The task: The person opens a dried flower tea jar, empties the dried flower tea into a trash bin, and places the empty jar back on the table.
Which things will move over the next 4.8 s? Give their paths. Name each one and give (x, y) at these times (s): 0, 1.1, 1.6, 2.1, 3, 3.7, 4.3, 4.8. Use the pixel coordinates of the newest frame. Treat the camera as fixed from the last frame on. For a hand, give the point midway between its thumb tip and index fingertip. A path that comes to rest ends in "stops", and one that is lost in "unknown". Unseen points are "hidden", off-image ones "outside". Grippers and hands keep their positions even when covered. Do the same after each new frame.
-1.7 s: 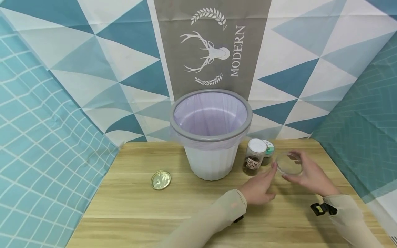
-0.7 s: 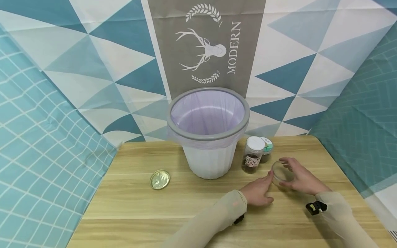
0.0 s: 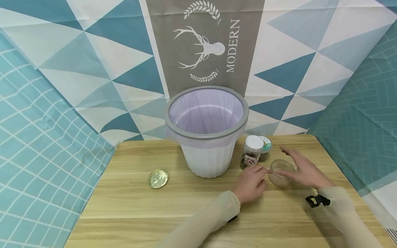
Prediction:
clear tea jar with floral label: (251, 153) (251, 155) (256, 154) (253, 162) (247, 167) (244, 176) (242, 169) (236, 171)
white jar lid: (254, 142) (254, 143) (265, 142) (262, 153) (256, 159) (256, 167) (255, 160) (249, 164)
left hand: (267, 177) (245, 159) (248, 158) (248, 165) (241, 172) (242, 184) (236, 177) (230, 178)
right hand: (277, 160) (248, 144) (255, 145) (253, 156) (242, 158) (243, 163) (241, 158) (237, 165)

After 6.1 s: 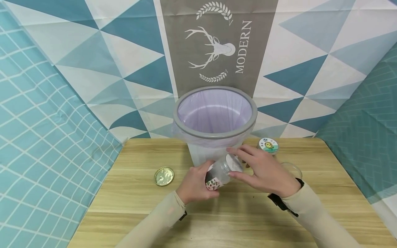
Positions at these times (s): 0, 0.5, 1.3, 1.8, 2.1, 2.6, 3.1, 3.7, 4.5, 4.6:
white jar lid: (234, 164) (233, 165) (236, 168) (239, 172) (241, 173) (241, 174) (248, 170) (255, 163) (252, 172) (249, 176)
left hand: (215, 181) (215, 181) (215, 184) (217, 185) (218, 186) (219, 186) (218, 191) (215, 189) (208, 188) (208, 188)
right hand: (225, 164) (224, 165) (227, 171) (232, 179) (231, 181) (233, 182) (244, 178) (249, 164) (243, 172) (241, 176)

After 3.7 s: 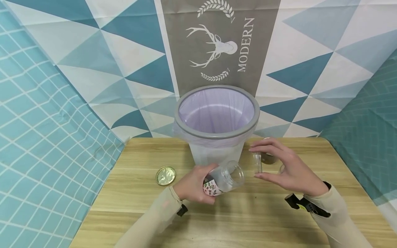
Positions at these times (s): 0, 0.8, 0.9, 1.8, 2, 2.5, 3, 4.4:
clear tea jar with floral label: (223, 179) (217, 178) (217, 178) (218, 178) (218, 179) (217, 178) (203, 164) (165, 68)
white jar lid: (257, 163) (254, 172) (251, 176) (249, 186) stops
left hand: (216, 190) (209, 189) (209, 189) (210, 189) (210, 189) (210, 188) (197, 165) (152, 73)
right hand: (251, 165) (245, 173) (242, 177) (242, 189) (241, 191) (240, 192) (244, 167) (222, 131)

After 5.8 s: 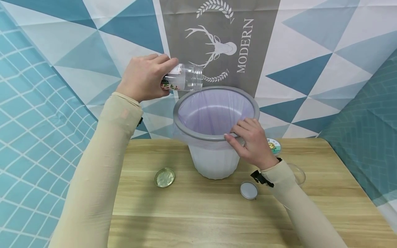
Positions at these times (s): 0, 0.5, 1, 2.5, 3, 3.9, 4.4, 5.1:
left hand: (167, 75) (168, 76) (168, 74) (175, 69) (177, 67) (180, 68) stops

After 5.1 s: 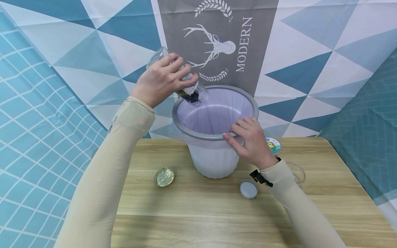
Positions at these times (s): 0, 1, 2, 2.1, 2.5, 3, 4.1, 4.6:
clear tea jar with floral label: (181, 78) (180, 80) (181, 84) (181, 85) (186, 92) (184, 95) (160, 127) (147, 132)
left hand: (181, 68) (181, 69) (179, 75) (180, 76) (179, 84) (177, 94) (160, 129) (150, 131)
right hand: (225, 137) (225, 137) (225, 137) (225, 137) (225, 137) (223, 136) (165, 141) (149, 145)

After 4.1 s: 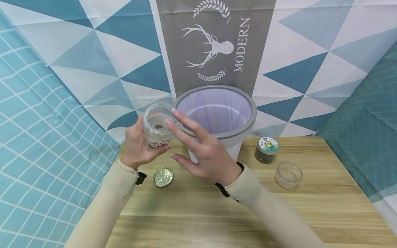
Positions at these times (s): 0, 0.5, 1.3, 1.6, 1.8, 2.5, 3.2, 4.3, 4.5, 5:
clear tea jar with floral label: (159, 127) (146, 132) (154, 140) (157, 142) (158, 143) (160, 146) (160, 149) (161, 151) stops
left hand: (159, 128) (148, 130) (155, 141) (158, 142) (160, 143) (164, 147) (162, 151) (156, 146) (150, 139) (189, 154)
right hand: (165, 140) (148, 145) (152, 148) (154, 148) (155, 149) (158, 151) (158, 154) (159, 155) (162, 161) (237, 139)

